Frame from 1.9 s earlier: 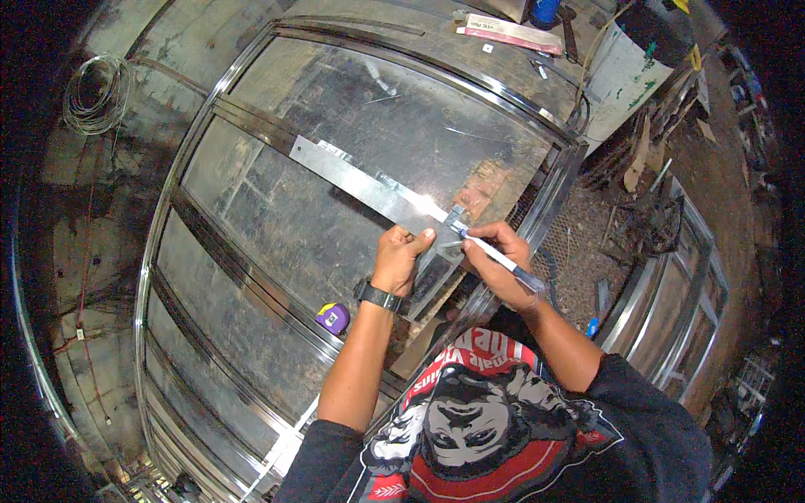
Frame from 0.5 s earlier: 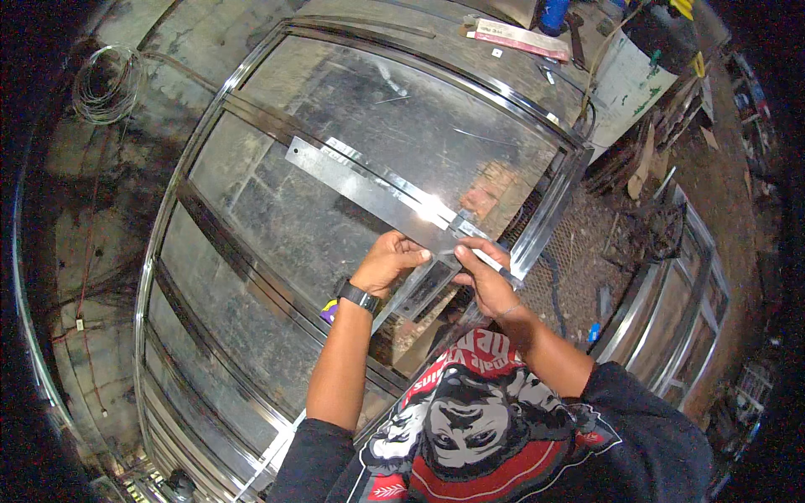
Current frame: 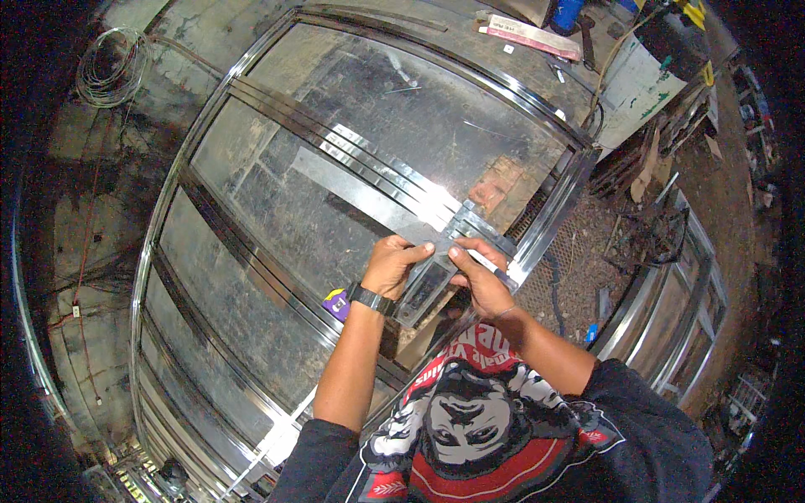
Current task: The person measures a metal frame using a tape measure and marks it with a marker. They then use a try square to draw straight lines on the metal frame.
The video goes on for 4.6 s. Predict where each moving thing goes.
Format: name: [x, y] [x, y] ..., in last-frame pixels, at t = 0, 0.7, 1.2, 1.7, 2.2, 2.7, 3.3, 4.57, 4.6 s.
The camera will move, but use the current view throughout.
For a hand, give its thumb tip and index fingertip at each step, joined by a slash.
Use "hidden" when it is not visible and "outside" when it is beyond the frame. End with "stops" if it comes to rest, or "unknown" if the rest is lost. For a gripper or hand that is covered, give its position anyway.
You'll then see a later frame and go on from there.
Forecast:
steel try square: [381, 209] [383, 203] [385, 200] [382, 200] [381, 201] [530, 159] [478, 210] [469, 201] [447, 221]
white marker with blue cap: [491, 267] [489, 265] [495, 261] [495, 259] [491, 268] [607, 263] [577, 291] [581, 288] [588, 284]
long thin metal strip: [299, 410] [305, 401] [306, 395] [305, 397] [299, 405] [376, 314] [466, 238] [407, 393] [405, 401]
left hand: [431, 248]/[432, 244] [433, 240]/[434, 236] [435, 240]/[435, 234] [436, 239]/[434, 235] [434, 242]/[431, 239] [419, 240]/[431, 262] [463, 240]/[461, 259] [452, 215]/[457, 226] [438, 217]/[447, 230]
right hand: [456, 251]/[451, 247] [466, 246]/[459, 241] [465, 249]/[471, 242] [467, 247]/[471, 240] [458, 259]/[459, 247] [579, 239]/[577, 224] [550, 275]/[534, 267] [557, 249]/[544, 231] [565, 244]/[553, 224]

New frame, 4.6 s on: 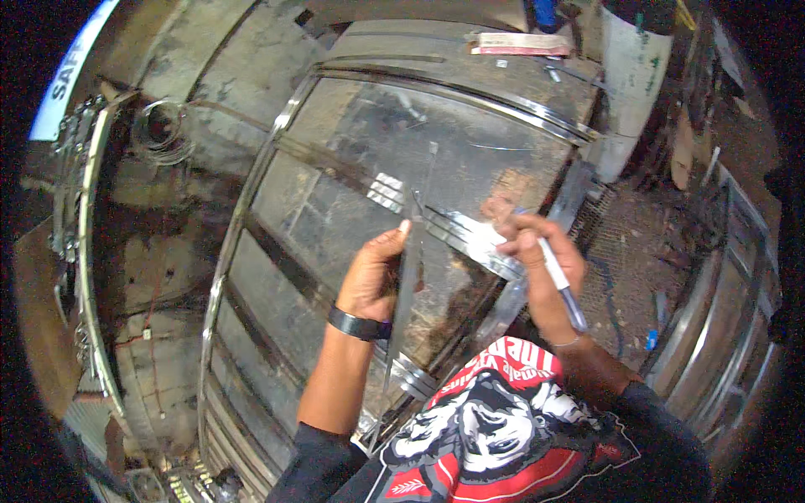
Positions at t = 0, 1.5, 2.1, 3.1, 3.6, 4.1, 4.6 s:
steel try square: [415, 233] [352, 223] [361, 224] [352, 218] [379, 214] [417, 223] [424, 228]
white marker with blue cap: [555, 272] [372, 113] [392, 133] [511, 67] [486, 268] [526, 275] [525, 290]
long thin metal strip: [386, 380] [347, 377] [352, 375] [339, 389] [375, 369] [479, 201] [481, 211]
left hand: [405, 230]/[418, 240] [319, 238]/[330, 268] [330, 230]/[337, 264] [302, 244]/[310, 275] [357, 223]/[371, 253] [453, 241]/[448, 258] [462, 244]/[451, 267]
right hand: [517, 235]/[509, 219] [310, 202]/[351, 166] [322, 207]/[360, 175] outside/[422, 35] [427, 243]/[439, 213] [475, 249]/[484, 237] [478, 265]/[489, 252]

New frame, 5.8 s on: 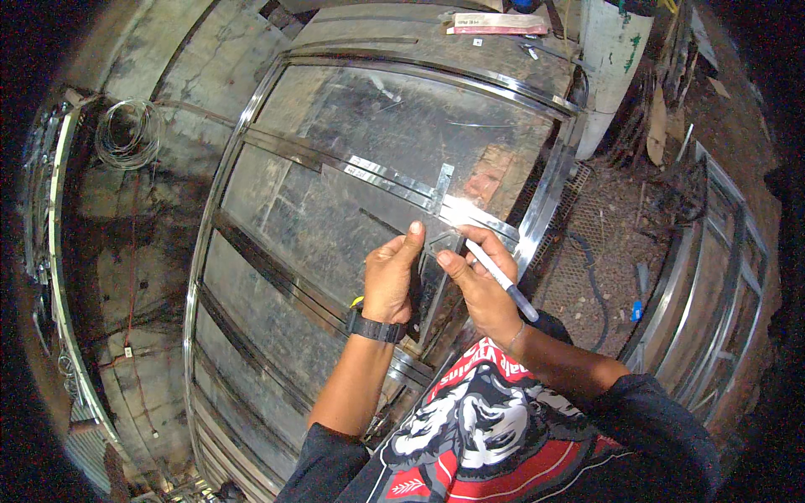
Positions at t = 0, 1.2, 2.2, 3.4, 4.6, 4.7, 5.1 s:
steel try square: [396, 211] [388, 213] [390, 212] [382, 214] [488, 71] [498, 54] [506, 91]
white marker with blue cap: [497, 274] [491, 272] [493, 270] [502, 241] [620, 198] [637, 182] [621, 171]
long thin metal strip: [441, 189] [428, 190] [429, 189] [460, 200] [343, 388] [341, 378] [307, 368]
left hand: [417, 224]/[430, 242] [406, 223]/[417, 240] [406, 224]/[413, 243] [436, 239]/[432, 266] [398, 248]/[388, 236] [384, 246]/[375, 235] [364, 236]/[360, 230]
right hand: [442, 258]/[453, 231] [434, 258]/[441, 231] [435, 259]/[441, 231] [461, 238]/[469, 234] [563, 143]/[571, 124] [584, 127]/[590, 108] [571, 132]/[571, 117]

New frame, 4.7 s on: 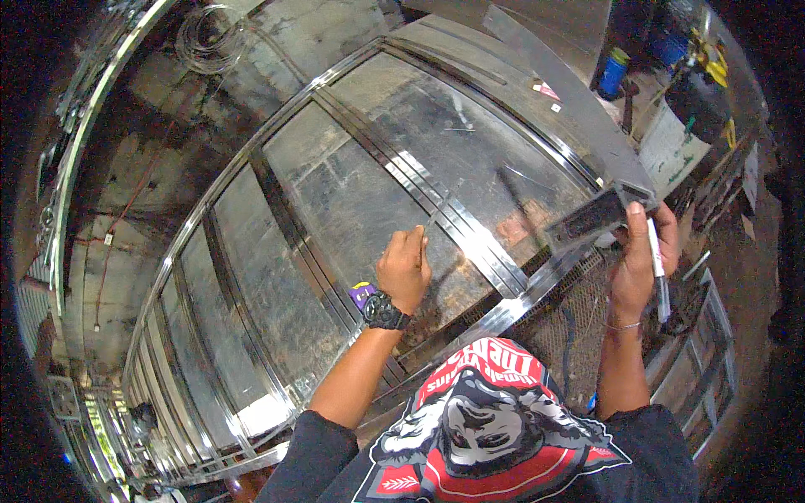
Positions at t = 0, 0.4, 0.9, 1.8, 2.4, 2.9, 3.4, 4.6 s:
steel try square: [594, 130] [584, 159] [593, 162] [575, 173] [569, 177] [572, 177] [571, 179] [518, 229]
white marker with blue cap: [657, 262] [646, 252] [650, 255] [650, 255] [647, 257] [646, 257] [644, 258] [581, 321]
long thin metal strip: [333, 347] [309, 323] [312, 296] [314, 317] [325, 324] [325, 324] [325, 326] [477, 235]
left hand: [425, 243]/[423, 230] [417, 225]/[415, 218] [418, 226]/[419, 218] [418, 264]/[430, 241] [429, 272]/[441, 247] [426, 269]/[440, 242] [422, 267]/[433, 238] [466, 238]/[468, 241]
right hand: [633, 207]/[641, 196] [620, 208]/[623, 198] [626, 214]/[630, 206] [624, 215]/[628, 211] [618, 219]/[624, 214] [620, 220]/[621, 215] [617, 220]/[619, 216] [559, 287]/[563, 276]

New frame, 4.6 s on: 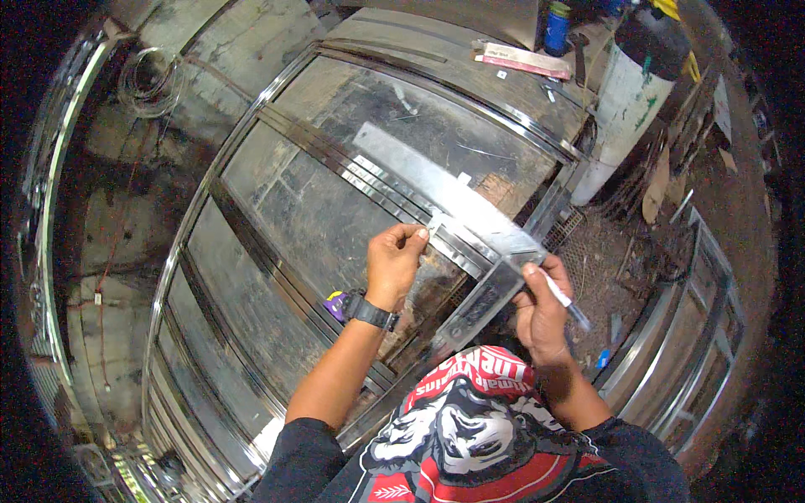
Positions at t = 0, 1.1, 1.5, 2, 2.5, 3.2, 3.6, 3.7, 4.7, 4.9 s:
steel try square: [474, 213] [413, 217] [415, 212] [412, 212] [409, 214] [408, 214] [407, 212] [408, 211] [476, 202] [516, 161]
white marker with blue cap: [561, 297] [511, 306] [514, 304] [515, 302] [526, 276] [521, 280] [533, 285] [526, 280] [556, 288] [595, 264]
long thin metal strip: [434, 226] [485, 211] [487, 210] [485, 211] [482, 218] [481, 218] [481, 217] [482, 217] [291, 407] [322, 386]
left hand: [423, 232]/[426, 234] [465, 239]/[442, 262] [462, 239]/[458, 249] [462, 239]/[455, 250] [462, 245]/[452, 259] [462, 242]/[452, 260] [461, 244]/[456, 252] [463, 243]/[453, 255] [442, 247]/[437, 225] [433, 252]/[420, 218]
right hand: [530, 266]/[533, 252] [480, 276]/[483, 262] [483, 274]/[485, 260] [490, 272]/[487, 260] [497, 262]/[504, 256] [494, 271]/[500, 259] [500, 273]/[507, 261] [497, 270]/[503, 258] [523, 260]/[522, 252] [564, 226]/[563, 214]

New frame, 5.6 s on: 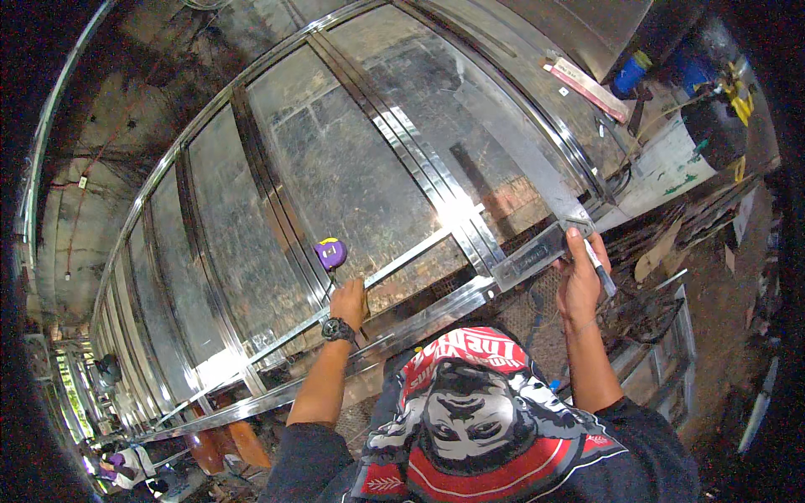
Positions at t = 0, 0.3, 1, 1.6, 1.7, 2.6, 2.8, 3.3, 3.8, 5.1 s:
steel try square: [547, 182] [554, 177] [572, 214] [517, 128] [516, 134] [358, 138] [346, 145] [354, 144] stops
white marker with blue cap: [597, 265] [600, 262] [586, 212] [574, 178] [571, 161] [390, 155] [375, 164] [396, 193] [456, 248] [500, 183]
long thin metal strip: [308, 323] [383, 275] [325, 325] [331, 333] [324, 332] [324, 338] [306, 344] stops
purple and yellow tape measure: [331, 253] [331, 253] [331, 253] [331, 253] [331, 253] [331, 253] [331, 253] [339, 250] [412, 266] [393, 259]
left hand: [365, 296]/[361, 281] [365, 279]/[362, 282] [440, 251]/[440, 258] [409, 259]/[408, 268] [403, 258]/[401, 269] [384, 274]/[374, 261] [360, 281]/[344, 263] [350, 266]/[328, 241] [420, 268]/[415, 234] [401, 256]/[396, 258]
right hand: [577, 230]/[574, 225] [580, 221]/[579, 222] [620, 199]/[623, 186] [545, 150]/[547, 148] [542, 138]/[543, 138] [368, 142]/[375, 145] [357, 155]/[367, 155] [378, 183]/[383, 166] [426, 254]/[430, 242] [486, 187]/[485, 183]

